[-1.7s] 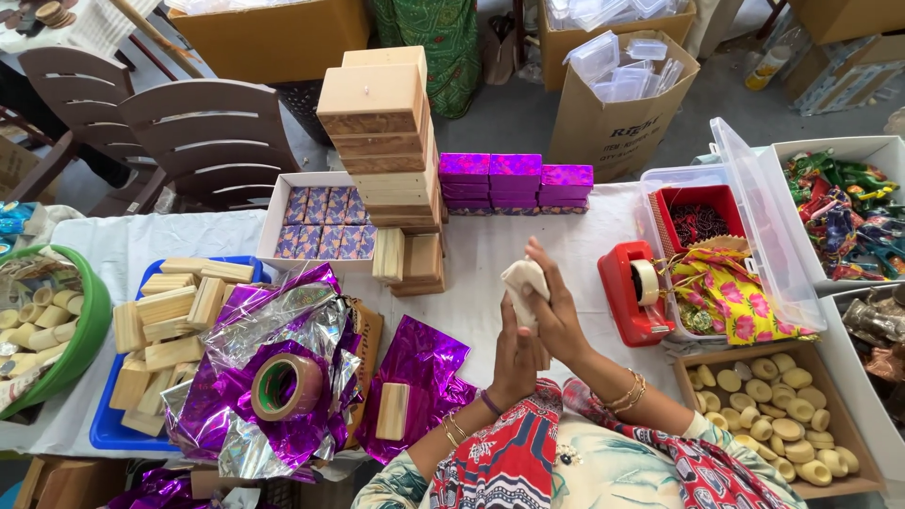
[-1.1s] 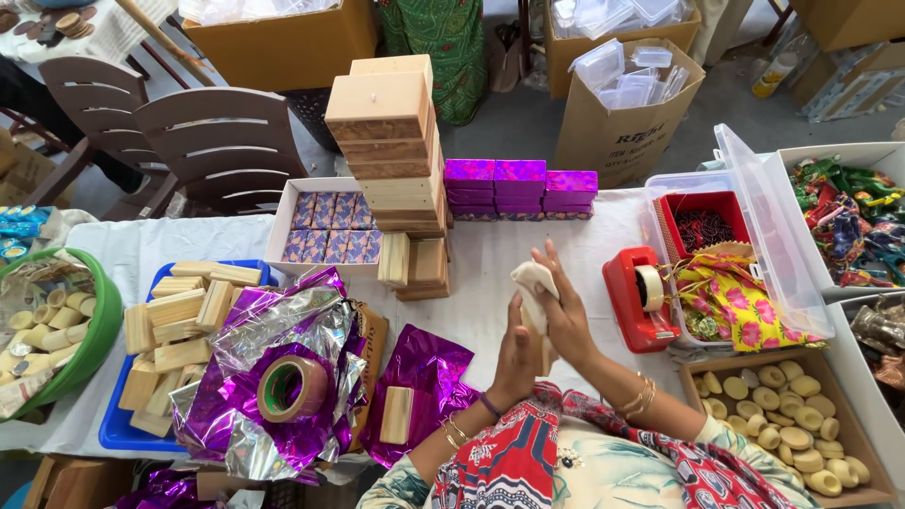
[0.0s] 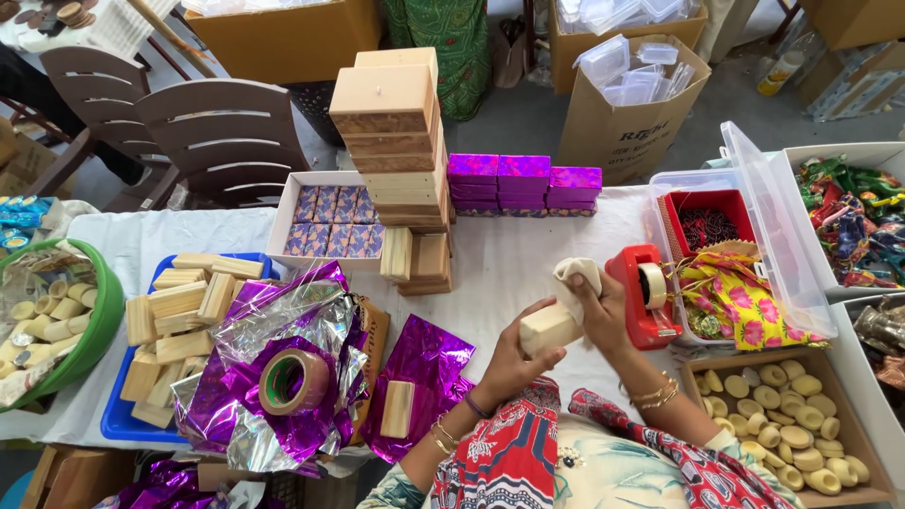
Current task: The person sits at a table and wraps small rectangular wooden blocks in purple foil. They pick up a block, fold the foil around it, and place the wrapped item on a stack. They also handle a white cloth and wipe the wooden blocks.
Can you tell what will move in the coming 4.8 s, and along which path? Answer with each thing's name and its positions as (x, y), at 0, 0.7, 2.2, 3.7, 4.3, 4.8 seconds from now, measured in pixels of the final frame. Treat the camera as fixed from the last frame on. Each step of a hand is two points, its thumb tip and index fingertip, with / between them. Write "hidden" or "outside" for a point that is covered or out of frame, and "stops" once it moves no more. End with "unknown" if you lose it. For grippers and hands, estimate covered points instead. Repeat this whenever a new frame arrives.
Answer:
small wooden block: (549, 329) (538, 328) (593, 315) (586, 351) stops
white cloth: (575, 281) (539, 288) (622, 302) (617, 336) (612, 342) (616, 333)
left hand: (564, 348)/(554, 302) (556, 343)/(543, 307) (502, 412)/(486, 417) outside outside outside
right hand: (575, 275)/(563, 272) (544, 295)/(534, 275) (620, 291)/(605, 282) (617, 328)/(600, 322) (611, 334)/(596, 324) (613, 323)/(589, 322)

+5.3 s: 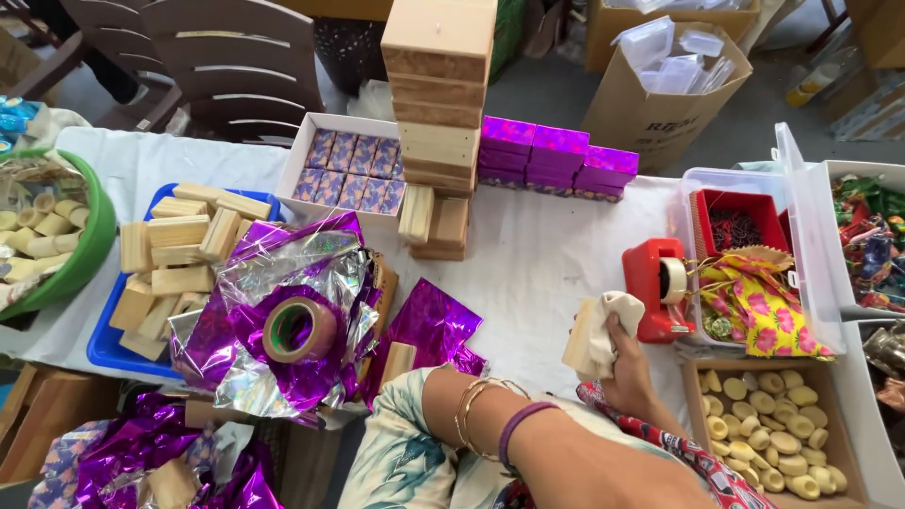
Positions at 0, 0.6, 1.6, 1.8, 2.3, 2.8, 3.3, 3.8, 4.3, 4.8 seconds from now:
small wooden block: (581, 336) (577, 334) (602, 308) (553, 307) (522, 323) (504, 280) (503, 268) (511, 276) (510, 281) (529, 319)
white cloth: (615, 324) (608, 321) (645, 285) (584, 283) (536, 277) (537, 282) (516, 307) (519, 308) (518, 303) (539, 268)
right hand: (614, 315)/(588, 311) (609, 314)/(583, 312) (648, 278)/(626, 267) (583, 286)/(567, 269) (523, 281)/(545, 229) (531, 279)/(531, 248) (512, 298)/(533, 244) (517, 301)/(543, 250) (514, 299)/(523, 253) (527, 273)/(556, 222)

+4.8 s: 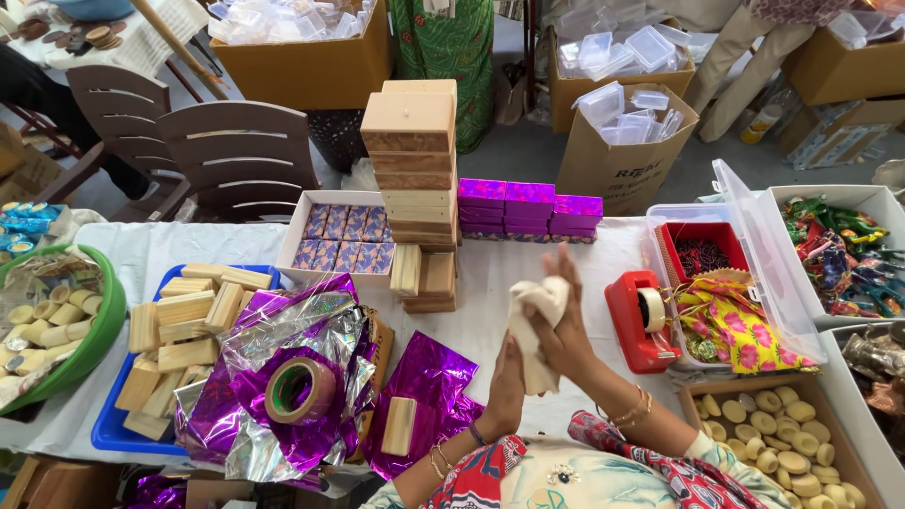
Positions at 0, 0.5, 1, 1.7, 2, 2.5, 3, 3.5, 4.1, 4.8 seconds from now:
small wooden block: (533, 361) (520, 347) (521, 354) (518, 377) (519, 364) (512, 341) (499, 348) (505, 357) (546, 380) (561, 362)
white cloth: (536, 308) (542, 308) (543, 336) (519, 360) (535, 361) (518, 384) (501, 400) (514, 401) (571, 374) (599, 392)
left hand: (511, 348)/(517, 327) (502, 339)/(517, 326) (504, 344)/(525, 328) (530, 364)/(535, 346) (506, 354)/(527, 341) (514, 368)/(514, 345) (484, 369)/(504, 347) (485, 369)/(513, 350) (536, 361)/(558, 348) (551, 371)/(572, 359)
right hand: (525, 314)/(547, 264) (533, 312)/(543, 272) (532, 340)/(554, 292) (515, 358)/(499, 334) (528, 365)/(529, 329) (515, 378)/(521, 334) (501, 393)/(491, 358) (510, 399)/(509, 352) (559, 367)/(561, 340) (593, 387)/(579, 361)

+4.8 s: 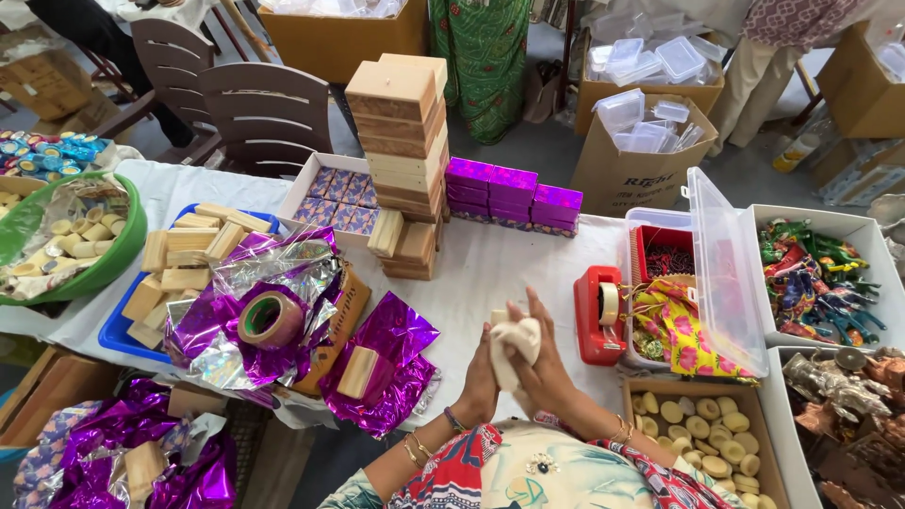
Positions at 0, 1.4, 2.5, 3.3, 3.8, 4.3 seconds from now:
small wooden block: (502, 328) (494, 320) (518, 351) (522, 354) (513, 352) (510, 358)
white cloth: (513, 349) (480, 364) (524, 308) (526, 304) (528, 316) (518, 308)
left hand: (488, 333)/(515, 329) (470, 329)/(497, 317) (506, 327)/(524, 323) (507, 326)/(525, 326) (500, 327)/(520, 326) (491, 330)/(512, 324)
right hand: (509, 344)/(503, 320) (479, 360)/(469, 330) (515, 307)/(532, 272) (519, 306)/(534, 271) (520, 312)/(525, 283) (514, 306)/(523, 270)

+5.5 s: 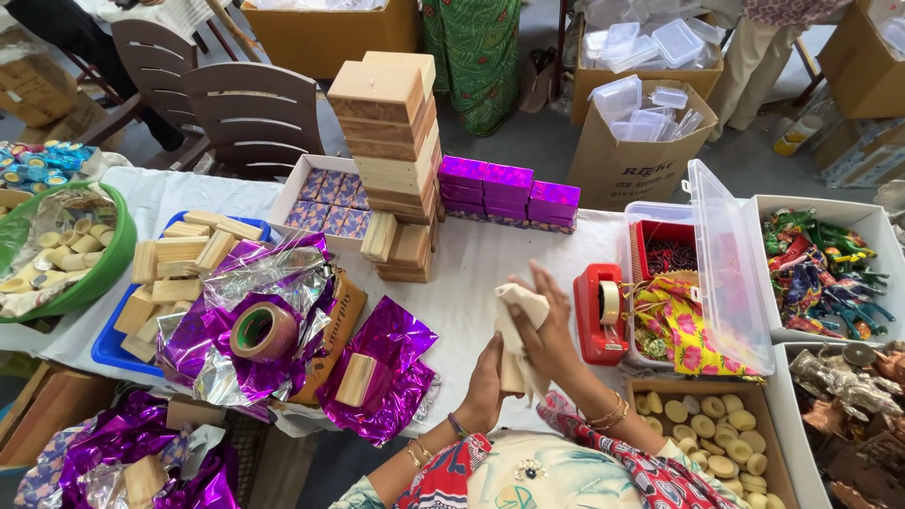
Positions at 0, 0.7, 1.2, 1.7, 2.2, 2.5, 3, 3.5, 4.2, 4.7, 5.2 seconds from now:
small wooden block: (511, 366) (515, 332) (516, 345) (517, 359) (518, 374) (516, 364) (513, 348) (514, 348) hidden hidden (503, 376)
white cloth: (519, 314) (488, 371) (492, 356) (502, 360) (528, 334) (511, 346) (513, 309) (522, 310) (493, 354) (491, 344) (487, 326)
left hand: (496, 342)/(514, 338) (496, 346)/(511, 338) (502, 347)/(516, 341) (497, 343)/(517, 339) (510, 339)/(531, 332) (504, 337)/(525, 333) (492, 327)/(516, 326) (498, 322)/(523, 323) (490, 328)/(515, 327) (480, 340)/(507, 339) (478, 340)/(504, 337)
right hand: (512, 315)/(510, 289) (485, 363)/(471, 338) (490, 350)/(479, 325) (497, 353)/(495, 324) (519, 329)/(528, 293) (503, 342)/(506, 315) (502, 320)/(539, 262) (515, 309)/(512, 280) (495, 350)/(485, 321) (490, 336)/(480, 311) (486, 326)/(479, 298)

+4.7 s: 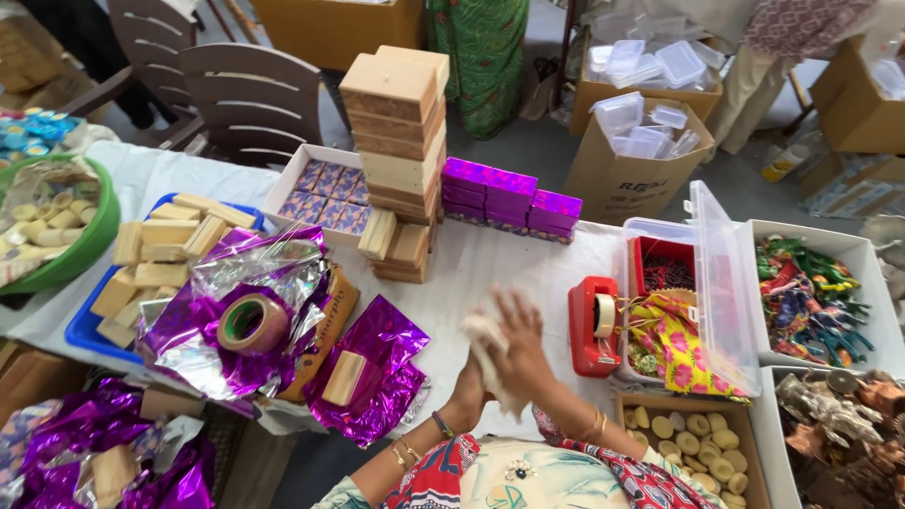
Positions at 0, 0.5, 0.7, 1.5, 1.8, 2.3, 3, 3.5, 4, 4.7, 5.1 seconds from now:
small wooden block: hidden (496, 379) (485, 355) (503, 376) (488, 343) (530, 345) (547, 379) (532, 377) (527, 365) (512, 314) (533, 356)
white cloth: (486, 346) (484, 328) (493, 355) (497, 317) (481, 380) (511, 387) (568, 322) (548, 312) (553, 309) (519, 356) (557, 336)
left hand: (474, 341)/(500, 341) (473, 342)/(498, 339) (460, 336)/(498, 337) (476, 348)/(507, 356) (470, 345)/(501, 344) (501, 345)/(533, 345) (518, 346)/(556, 357) (510, 352)/(537, 355) (522, 352)/(533, 343) (504, 324)/(503, 291) (524, 344)/(542, 327)
right hand: (486, 339)/(477, 312) (483, 328)/(477, 300) (491, 355)/(492, 319) (496, 319)/(491, 294) (485, 373)/(476, 339) (514, 381)/(508, 346) (569, 328)/(589, 288) (550, 321)/(553, 290) (556, 311)/(545, 289) (531, 347)/(538, 307) (570, 332)/(570, 293)

